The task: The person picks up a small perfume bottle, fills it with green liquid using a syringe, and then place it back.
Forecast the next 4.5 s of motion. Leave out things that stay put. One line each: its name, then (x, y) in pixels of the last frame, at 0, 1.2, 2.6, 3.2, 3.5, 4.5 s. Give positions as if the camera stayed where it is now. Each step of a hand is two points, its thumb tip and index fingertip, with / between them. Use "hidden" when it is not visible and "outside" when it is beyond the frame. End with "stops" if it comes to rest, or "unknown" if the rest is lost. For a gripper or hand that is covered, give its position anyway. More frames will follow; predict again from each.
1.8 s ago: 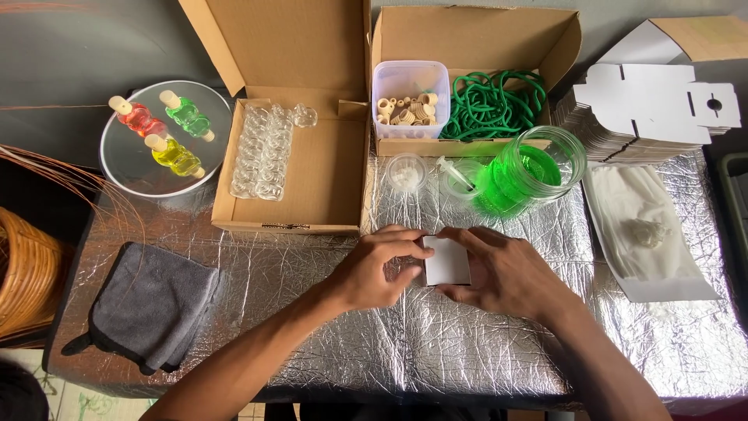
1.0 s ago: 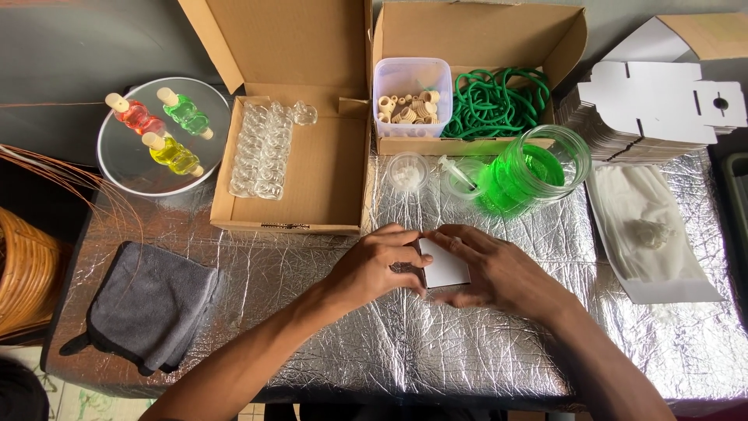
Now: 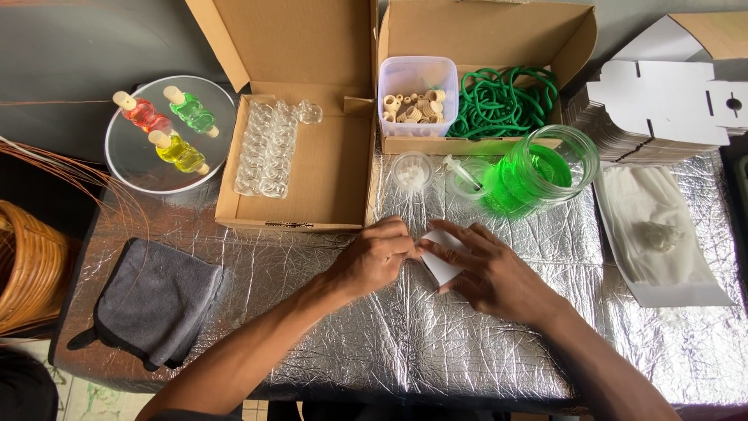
left hand: (411, 248)/(413, 258) (412, 256)/(417, 267) (435, 306)/(423, 220) (443, 275)/(430, 211) (401, 249)/(421, 242) (420, 268)/(405, 276)
right hand: (434, 297)/(417, 240) (434, 289)/(416, 233) (443, 307)/(441, 225) (439, 297)/(447, 215) (442, 288)/(429, 229) (438, 281)/(434, 269)

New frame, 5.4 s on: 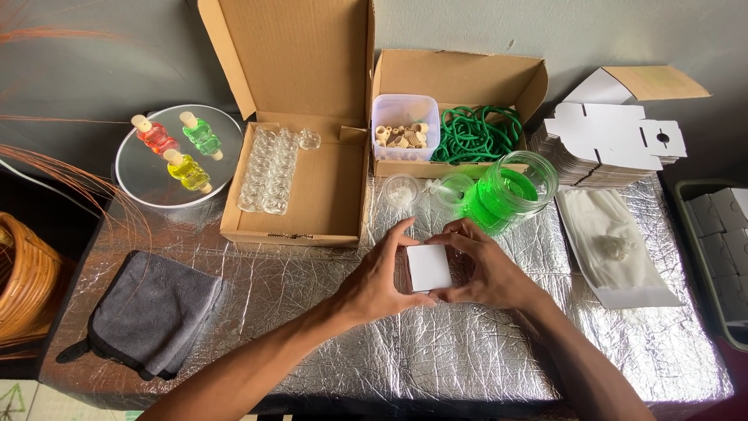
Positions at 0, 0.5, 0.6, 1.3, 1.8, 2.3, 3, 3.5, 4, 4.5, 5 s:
small white cardboard box: (428, 267) (430, 271) (430, 273) (427, 251) (429, 250) (427, 260) (423, 262) (422, 263) (424, 262) (429, 276) (423, 277)
left hand: (429, 303)/(410, 225) (431, 303)/(413, 227) (430, 302)/(412, 231) (410, 271)/(414, 253) (400, 268)/(413, 272) (414, 275)/(419, 256) (415, 272)/(415, 252) (422, 276)/(413, 250) (425, 276)/(418, 248) (419, 268)/(415, 268) (414, 262)/(416, 266)
right hand: (433, 301)/(430, 241) (443, 307)/(442, 248) (443, 308)/(441, 248) (454, 269)/(432, 241) (442, 273)/(433, 259) (442, 271)/(431, 251) (433, 276)/(433, 250) (430, 281)/(432, 254) (436, 283)/(437, 256) (430, 296)/(432, 265) (422, 296)/(416, 261)

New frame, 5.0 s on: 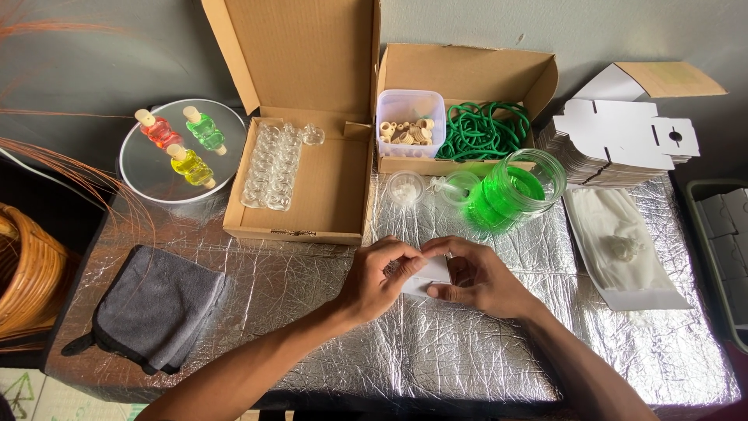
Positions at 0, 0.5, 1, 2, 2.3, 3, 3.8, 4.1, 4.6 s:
small white cardboard box: (427, 277) (422, 283) (438, 270) (434, 274) (435, 278) (435, 281) (445, 263) (460, 269) (682, 240)
left hand: (418, 261)/(420, 265) (408, 256)/(415, 256) (416, 278)/(414, 231) (424, 311)/(429, 245) (427, 317)/(433, 246) (425, 320)/(430, 248) (434, 301)/(433, 239) (448, 311)/(439, 256) (442, 294)/(448, 258)
right hand: (425, 296)/(419, 261) (440, 269)/(432, 248) (424, 313)/(425, 243) (432, 303)/(428, 250) (435, 308)/(428, 255) (451, 315)/(448, 258) (426, 299)/(448, 236) (454, 298)/(454, 231) (664, 283)/(702, 205)

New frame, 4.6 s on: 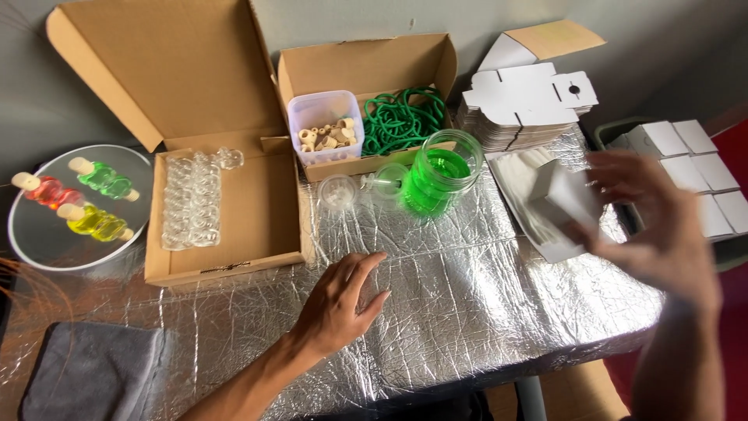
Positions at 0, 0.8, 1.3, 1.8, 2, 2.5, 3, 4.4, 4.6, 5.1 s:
small white cardboard box: (566, 199) (738, 115) (730, 121) (727, 122) (724, 122) (741, 130) stops
small clear glass perfume bottle: (229, 159) (229, 159) (229, 159) (229, 159) (229, 159) (229, 159) (229, 159) (225, 162) (238, 166) (350, 248)
left hand: (386, 293)/(382, 257) (395, 293)/(393, 272) (396, 293)/(394, 273) (396, 293)/(393, 272) (395, 293)/(392, 273) (394, 293)/(392, 273) (386, 296)/(386, 276) (260, 223)/(261, 218) (244, 215)/(225, 186) (354, 264)/(336, 224)
right hand: (570, 237)/(587, 157) (714, 123)/outside (700, 133)/(738, 113) (693, 139)/(733, 116) (692, 140)/(732, 116) (712, 95)/outside (554, 115)/(567, 68) (226, 161)/(220, 161) (237, 163)/(228, 164) (347, 249)/(339, 255)

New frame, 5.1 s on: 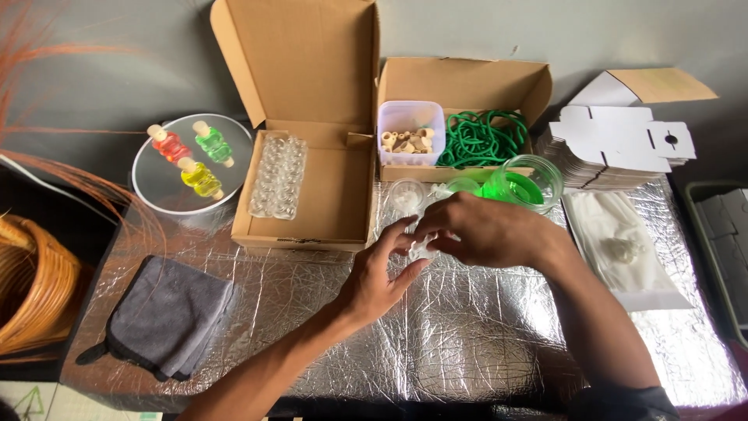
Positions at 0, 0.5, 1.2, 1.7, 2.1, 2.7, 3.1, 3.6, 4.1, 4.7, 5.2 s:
small clear glass perfume bottle: (421, 247) (425, 268) (423, 270) (422, 269) (427, 271) (470, 241) stops
clear plastic syringe: hidden (439, 188) (442, 187) (511, 157) (549, 167) (558, 171) (544, 175) (538, 178) hidden hidden hidden
left hand: (422, 262)/(412, 221) (429, 273)/(437, 256) (430, 275)/(437, 259) (428, 277)/(436, 260) (453, 286)/(446, 245) (489, 255)/(489, 222) (496, 262)/(491, 222) (548, 183)/(542, 136) (551, 167)/(552, 121) (543, 167)/(543, 114) (538, 161)/(542, 116)
right hand: (427, 245)/(417, 249) (447, 193)/(447, 185) (450, 193)/(448, 182) (527, 156)/(523, 137) (573, 160)/(571, 152) (589, 160)/(577, 156) (565, 168)/(574, 162) (552, 162)/(568, 161) (535, 156)/(547, 151) stops

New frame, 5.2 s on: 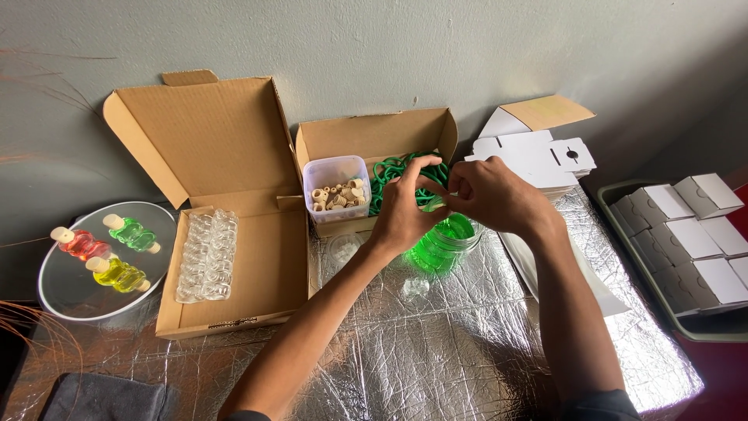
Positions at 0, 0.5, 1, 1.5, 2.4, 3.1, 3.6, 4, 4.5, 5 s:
left hand: (449, 205)/(442, 164) (445, 207)/(445, 171) (446, 211)/(448, 174) (449, 210)/(451, 177) (453, 210)/(452, 178) (451, 204)/(457, 194) stops
right hand: (440, 206)/(454, 195) (435, 211)/(453, 203) (436, 213)/(452, 204) (444, 207)/(449, 200) (443, 201)/(463, 200) (447, 196)/(462, 196) (446, 195)/(455, 189) (449, 196)/(454, 190) (454, 184)/(457, 189) (445, 191)/(456, 190)

